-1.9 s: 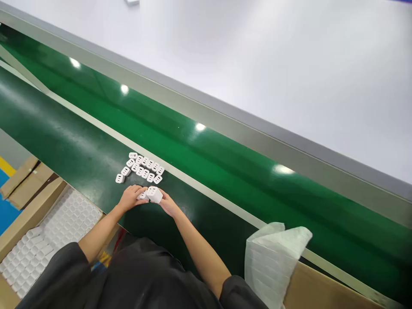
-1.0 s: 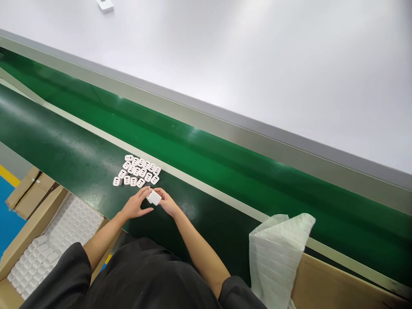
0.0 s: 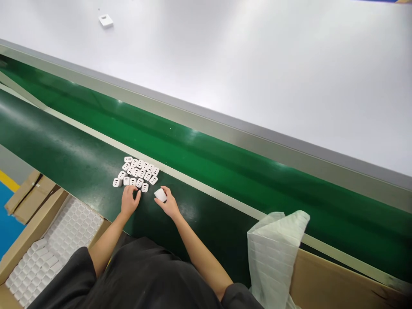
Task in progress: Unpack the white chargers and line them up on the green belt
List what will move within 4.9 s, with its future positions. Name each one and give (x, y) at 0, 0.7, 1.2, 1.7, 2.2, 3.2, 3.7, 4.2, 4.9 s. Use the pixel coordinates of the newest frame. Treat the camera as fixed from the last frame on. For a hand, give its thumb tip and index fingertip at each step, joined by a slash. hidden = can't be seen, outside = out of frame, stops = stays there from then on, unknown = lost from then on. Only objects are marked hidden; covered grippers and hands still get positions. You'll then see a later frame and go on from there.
bunch of white chargers: (160, 195) (142, 185) (138, 182) stops
bunch of white chargers: hidden hidden hidden hidden hidden hidden (169, 214) (150, 208) (151, 203)
left hand: (139, 191)/(139, 190) (135, 188)/(132, 191) (148, 189)/(144, 193) (203, 226)/(197, 220) (207, 234)/(200, 225) (207, 226)/(207, 225) (153, 211)/(156, 192) (148, 212)/(148, 200) (135, 197)/(136, 187)
right hand: (156, 199)/(160, 188) (150, 196)/(151, 185) (170, 220)/(167, 211) outside outside unknown

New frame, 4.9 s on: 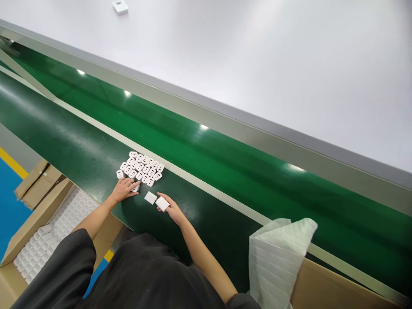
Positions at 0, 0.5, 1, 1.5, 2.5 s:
bunch of white chargers: (153, 198) (154, 198) (141, 190) (136, 187) (140, 186)
left hand: (138, 191)/(139, 182) (148, 204)/(152, 193) (144, 198)/(150, 190) (127, 189)/(119, 181) (141, 191)/(139, 190)
right hand: (161, 206)/(157, 194) (162, 207)/(162, 192) (153, 202)/(150, 191) (148, 199)/(146, 190) (150, 211)/(147, 194)

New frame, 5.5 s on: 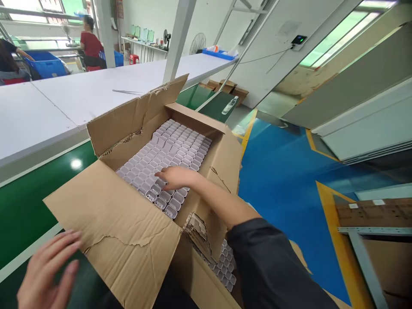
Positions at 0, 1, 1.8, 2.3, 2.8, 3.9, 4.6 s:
large torn cardboard box: (161, 180) (161, 174) (183, 169) (166, 171) stops
left hand: (76, 258)/(80, 243) (119, 233)/(127, 217) (110, 246)/(114, 229) outside outside outside outside
right hand: (163, 188)/(156, 175) (150, 206)/(145, 178) unknown

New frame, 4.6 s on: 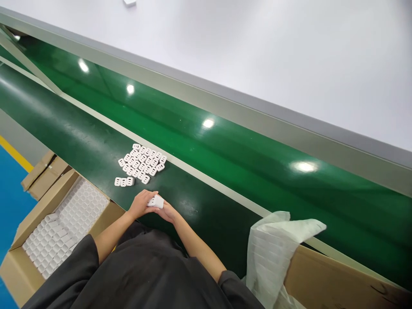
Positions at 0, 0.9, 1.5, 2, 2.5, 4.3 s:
bunch of white chargers: (155, 202) (136, 185) (132, 182) (129, 176) stops
left hand: (159, 209)/(158, 193) (149, 196)/(153, 188) (126, 186)/(123, 191) (134, 189)/(130, 198) (271, 276)/(281, 289) (189, 249)/(204, 228)
right hand: (153, 202)/(150, 196) (153, 201)/(153, 190) (146, 199)/(147, 186) (164, 209)/(164, 200) unknown

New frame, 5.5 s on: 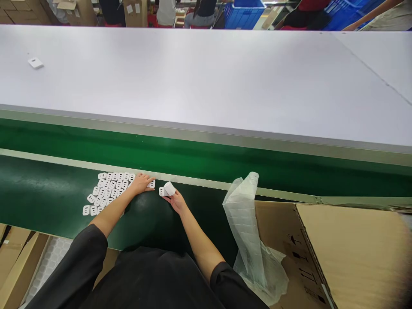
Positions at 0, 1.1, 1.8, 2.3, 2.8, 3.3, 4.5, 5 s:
bunch of white chargers: (161, 188) (161, 183) (149, 178) stops
bunch of white chargers: hidden hidden hidden hidden hidden hidden outside (169, 217)
large torn cardboard box: (360, 257) (360, 257) (360, 257) (399, 289) outside outside (391, 286) (391, 286)
left hand: (154, 189)/(154, 180) (155, 184)/(153, 178) (169, 185)/(167, 172) outside outside outside (259, 268)/(277, 231) (163, 225)/(160, 206)
right hand: (167, 189)/(168, 186) (166, 189)/(169, 180) (169, 202)/(176, 186) outside outside outside/(389, 286) outside (175, 212)/(159, 208)

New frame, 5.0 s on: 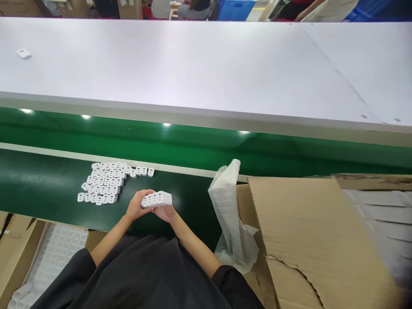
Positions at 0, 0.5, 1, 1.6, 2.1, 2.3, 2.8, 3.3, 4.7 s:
bunch of white chargers: (156, 200) (147, 188) (146, 186) (149, 183) (150, 184) (151, 184) (148, 182) (148, 182) (186, 207)
left hand: (152, 208)/(149, 191) (142, 194)/(141, 185) (138, 189)/(141, 180) (140, 186)/(142, 179) (148, 188)/(148, 180) (149, 188)/(149, 180) (141, 187)/(138, 176) (139, 187)/(138, 177) (226, 195)/(229, 174)
right hand: (161, 194)/(147, 192) (153, 189)/(146, 187) (151, 189)/(148, 186) (154, 185)/(153, 183) (154, 184)/(151, 183) (159, 183)/(157, 183) (155, 194)/(156, 184) (155, 190)/(156, 183) unknown

